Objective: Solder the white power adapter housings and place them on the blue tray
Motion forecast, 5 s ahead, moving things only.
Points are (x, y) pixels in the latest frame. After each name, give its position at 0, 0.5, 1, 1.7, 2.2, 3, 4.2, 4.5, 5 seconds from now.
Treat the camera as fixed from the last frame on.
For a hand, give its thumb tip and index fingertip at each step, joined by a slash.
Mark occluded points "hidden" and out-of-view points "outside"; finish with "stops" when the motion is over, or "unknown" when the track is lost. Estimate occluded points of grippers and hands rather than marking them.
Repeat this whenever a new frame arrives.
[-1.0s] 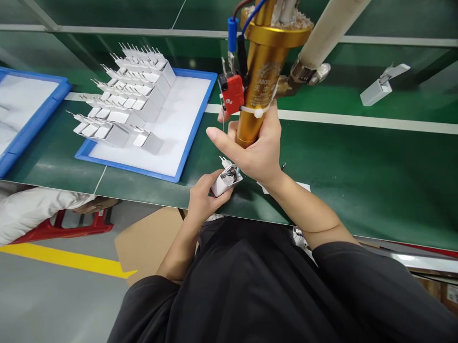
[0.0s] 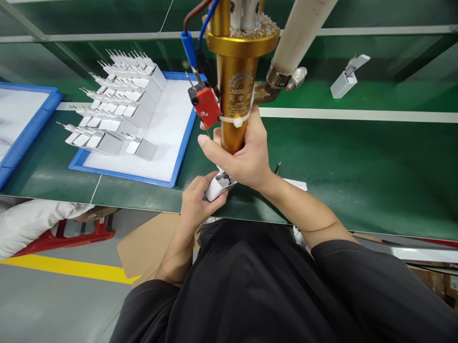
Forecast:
gold dispensing gun with red switch: (236, 93) (237, 93) (239, 99) (242, 100) (247, 85) (248, 82) (249, 78) (247, 78) (251, 79)
white power adapter: (219, 185) (219, 187) (233, 188) (235, 185) (222, 177) (223, 176) (227, 173) (224, 177) (208, 169)
left hand: (223, 191)/(219, 175) (224, 192)/(219, 176) (242, 191)/(232, 183) (246, 188)/(233, 178) (223, 186)/(216, 173) (223, 185)/(220, 177) (229, 178)/(228, 168) (233, 177)/(226, 169) (215, 172)/(204, 159)
right hand: (201, 139)/(209, 123) (196, 145)/(208, 124) (194, 151)/(213, 126) (198, 157)/(218, 132) (213, 129)/(226, 106) (213, 132)/(226, 108) (214, 123)/(225, 107) (216, 122)/(222, 106) (219, 124)/(231, 109)

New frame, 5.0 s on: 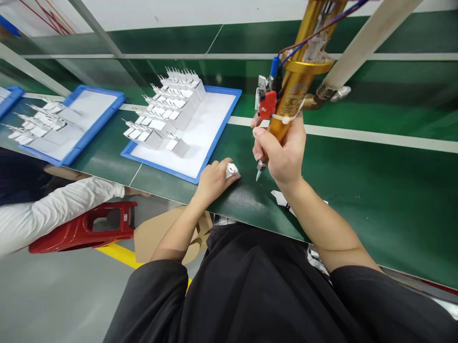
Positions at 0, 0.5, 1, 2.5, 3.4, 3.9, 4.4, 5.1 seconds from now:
gold dispensing gun with red switch: (292, 95) (292, 98) (298, 91) (278, 107) (273, 111) (275, 112) (277, 115) (296, 93)
white power adapter: (231, 171) (209, 159) (186, 148) stops
white power adapter: (260, 95) (260, 95) (243, 81) (247, 183) (245, 184) (252, 187) (254, 189) (246, 176)
left hand: (237, 174)/(229, 161) (208, 141)/(185, 118) (245, 93)/(240, 88) (251, 190)/(244, 178) (250, 191)/(243, 176) (260, 193)/(251, 183) (266, 192)/(252, 183) (248, 188)/(244, 171)
right hand: (257, 130)/(268, 119) (260, 127)/(269, 117) (268, 108)/(276, 111) (235, 141)/(253, 126) (241, 145)/(248, 133) (235, 149)/(249, 134) (240, 151)/(248, 141) (263, 127)/(266, 117)

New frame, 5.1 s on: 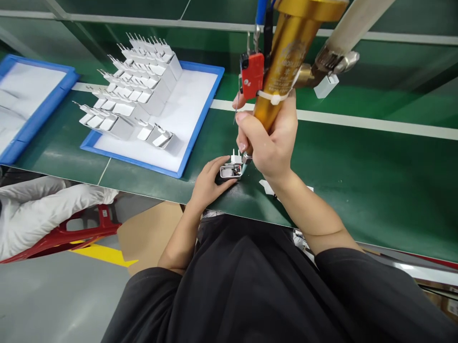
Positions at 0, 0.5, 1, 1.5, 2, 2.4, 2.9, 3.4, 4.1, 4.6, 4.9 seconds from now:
gold dispensing gun with red switch: (284, 67) (287, 66) (281, 68) (281, 68) (277, 70) (276, 72) (280, 73) (282, 79) (282, 81) (284, 75) (284, 78)
white power adapter: (164, 139) (164, 139) (164, 139) (164, 139) (164, 139) (164, 139) (164, 139) hidden hidden hidden (135, 137)
white power adapter: (230, 170) (233, 170) (231, 170) (232, 165) (232, 168) (234, 172) (181, 144) (174, 144) (165, 140) (167, 142) (161, 135)
white power adapter: (147, 133) (147, 133) (147, 133) (147, 133) (147, 133) (147, 133) (147, 133) hidden hidden hidden (117, 140)
left hand: (234, 180)/(230, 162) (226, 179)/(226, 170) (227, 180)/(229, 173) (240, 164)/(237, 150) (232, 171)/(238, 159) (239, 178)/(235, 164) (194, 151)/(178, 137) (186, 149)/(160, 126) (175, 148)/(140, 117) (177, 150)/(149, 121) (89, 129)/(135, 110)
right hand: (246, 111)/(249, 99) (242, 109)/(245, 97) (244, 110)/(248, 98) (240, 111)/(249, 91) (240, 109)/(245, 95) (239, 109)/(247, 93) (241, 121)/(253, 103) (241, 125)/(254, 109) (241, 125)/(250, 108) stops

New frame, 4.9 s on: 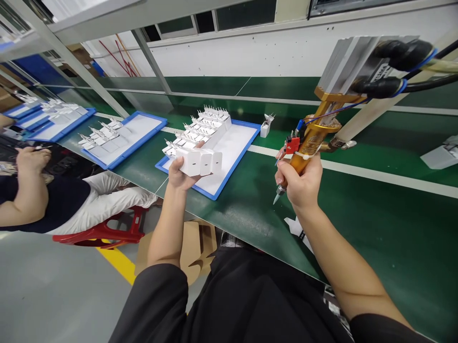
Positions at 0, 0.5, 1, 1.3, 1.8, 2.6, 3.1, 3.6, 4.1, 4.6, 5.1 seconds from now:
gold dispensing gun with red switch: (313, 140) (310, 144) (311, 144) (312, 144) (311, 145) (310, 145) (311, 144) (311, 145) (312, 144) (327, 129) (333, 123)
white power adapter: (205, 163) (188, 162) (187, 161) (188, 157) (189, 157) hidden hidden hidden hidden hidden hidden
white power adapter: (217, 163) (194, 165) (194, 165) (195, 162) (196, 160) (197, 159) (171, 168) (162, 160) (166, 162) (168, 156) (168, 156)
white power adapter: (192, 163) (181, 158) hidden hidden hidden hidden hidden hidden hidden hidden hidden
white power adapter: (266, 129) (266, 129) (266, 129) (266, 129) (266, 129) (266, 129) (266, 129) (266, 129) (266, 129) (266, 129) (274, 133)
left hand: (184, 155)/(204, 146) (203, 170)/(183, 150) (202, 170)/(174, 153) (202, 167)/(177, 151) (202, 166)/(178, 152) (201, 166)/(191, 156) (180, 172)/(163, 163) (169, 165)/(153, 155) (172, 170)/(155, 153) (253, 133)/(248, 122) (267, 141)/(265, 134)
right hand: (279, 164)/(287, 155) (278, 164)/(286, 153) (278, 164)/(284, 156) (278, 164)/(287, 150) (278, 164)/(287, 154) (278, 163)/(286, 156) (278, 164)/(287, 155) (278, 163)/(288, 155) (279, 162)/(289, 153) (296, 143)/(303, 142) (306, 136)/(310, 135)

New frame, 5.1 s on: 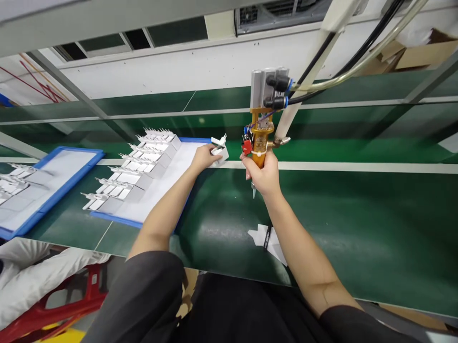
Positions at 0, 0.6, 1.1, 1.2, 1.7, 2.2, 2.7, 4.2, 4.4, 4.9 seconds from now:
gold dispensing gun with red switch: (260, 141) (253, 147) (231, 171) (230, 174) (228, 177) (226, 178) (225, 178) (227, 176) stops
white power adapter: (220, 152) (222, 216) (225, 228) (222, 230) (219, 235) (218, 236) (218, 236) (216, 226) stops
left hand: (220, 158)/(218, 152) (225, 226)/(225, 210) (234, 232)/(230, 219) (232, 234)/(228, 220) (230, 238)/(224, 220) (229, 238)/(225, 220) (229, 238)/(224, 225) (225, 230)/(217, 212) (220, 233)/(217, 221) (219, 232)/(220, 220)
right hand: (242, 157)/(247, 153) (233, 168)/(240, 160) (197, 203)/(214, 184) (194, 206)/(213, 186) (203, 205)/(214, 191) (202, 208)/(211, 188) (194, 214)/(212, 193) (205, 211)/(213, 190) stops

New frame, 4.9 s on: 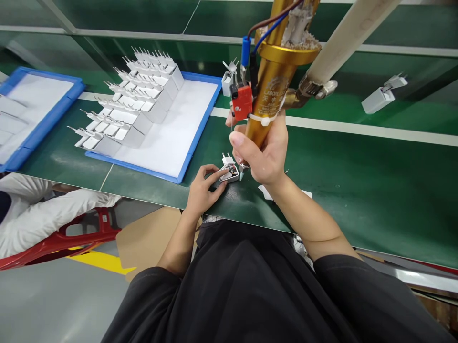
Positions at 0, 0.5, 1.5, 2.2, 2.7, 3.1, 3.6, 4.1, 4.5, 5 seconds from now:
gold dispensing gun with red switch: (272, 93) (273, 93) (270, 90) (271, 88) (268, 86) (287, 71) (286, 79) (292, 73) (299, 66) (270, 92)
white power adapter: (229, 172) (229, 170) (230, 174) (232, 183) (239, 182) (201, 149) stops
white power adapter: (228, 84) (228, 84) (228, 84) (228, 84) (228, 84) (228, 84) (228, 84) (229, 149) (230, 175) (231, 181)
left hand: (225, 183)/(227, 172) (234, 167)/(228, 153) (228, 174)/(231, 165) (238, 188)/(237, 177) (242, 187)/(237, 171) (207, 155)/(195, 135) (222, 78)/(218, 73) unknown
right hand: (235, 138)/(239, 122) (240, 137)/(243, 121) (236, 128)/(243, 112) (239, 125)/(245, 108) (239, 123)/(247, 110) (256, 111)/(263, 99) (259, 102)/(262, 101) (265, 97)/(268, 91) (267, 97)/(275, 88) (227, 133)/(242, 114)

